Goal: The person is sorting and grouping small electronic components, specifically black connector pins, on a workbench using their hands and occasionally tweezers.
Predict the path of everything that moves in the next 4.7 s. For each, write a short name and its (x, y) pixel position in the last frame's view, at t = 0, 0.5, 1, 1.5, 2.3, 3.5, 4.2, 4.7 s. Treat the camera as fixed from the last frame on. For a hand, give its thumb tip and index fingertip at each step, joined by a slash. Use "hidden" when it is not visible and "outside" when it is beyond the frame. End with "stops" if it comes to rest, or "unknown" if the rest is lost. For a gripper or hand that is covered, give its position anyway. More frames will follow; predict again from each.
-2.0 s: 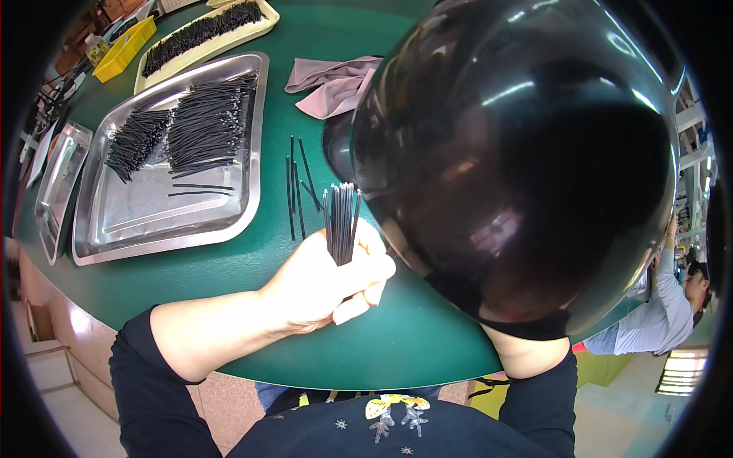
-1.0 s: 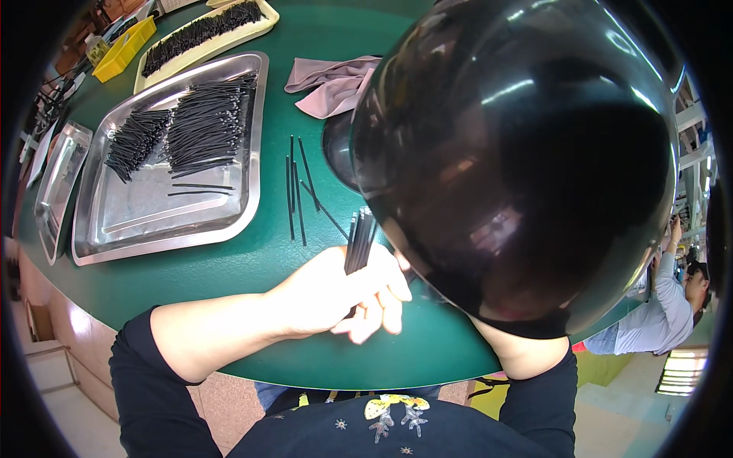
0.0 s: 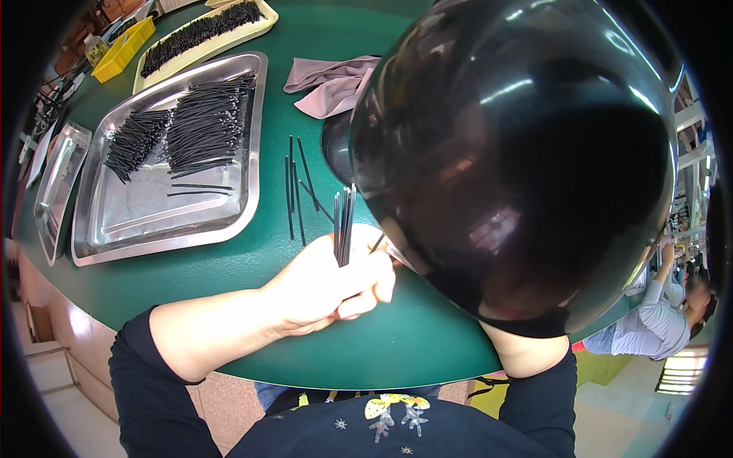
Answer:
bundle of black connector pins: (344, 230) (332, 223) (357, 247) (335, 234) (344, 237) (327, 233) (340, 232) (336, 232)
left hand: (388, 255)/(391, 267) (381, 253)/(375, 265) (396, 268)/(403, 293) (380, 251)/(379, 261) (384, 260)/(386, 269) (379, 247)/(371, 254) (382, 260)/(385, 269) (379, 250)/(382, 257)
right hand: (452, 205)/(473, 164) (452, 205)/(470, 171) (451, 212)/(465, 183) (448, 204)/(460, 182) (449, 211)/(456, 197) (446, 206)/(446, 203) (446, 213)/(444, 218) (443, 213)/(440, 220)

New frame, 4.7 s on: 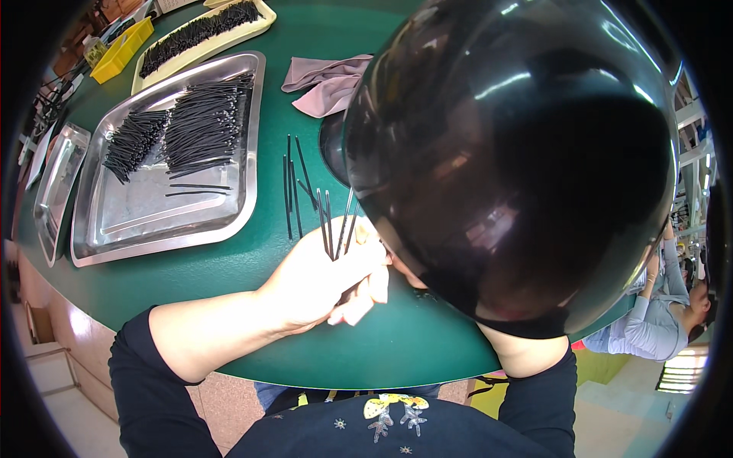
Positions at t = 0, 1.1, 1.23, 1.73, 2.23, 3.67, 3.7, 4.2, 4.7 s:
bundle of black connector pins: (333, 231) (333, 234) (331, 234) (360, 255) (383, 265) (380, 279) (382, 279) (387, 272) (430, 228)
left hand: (377, 249)/(379, 257) (377, 256)/(381, 272) (376, 256)/(379, 270) (397, 275)/(411, 300) (387, 265)/(392, 280) (389, 271)/(400, 254) (388, 266)/(400, 251) (353, 239)/(400, 204) (364, 250)/(370, 183)
right hand: (441, 211)/(438, 219) (433, 215)/(427, 231) (426, 213)/(420, 230) (433, 208)/(427, 229) (409, 214)/(403, 238) (359, 303)/(351, 317) (360, 301)/(351, 317) (373, 285)/(351, 317) (427, 271)/(407, 220)

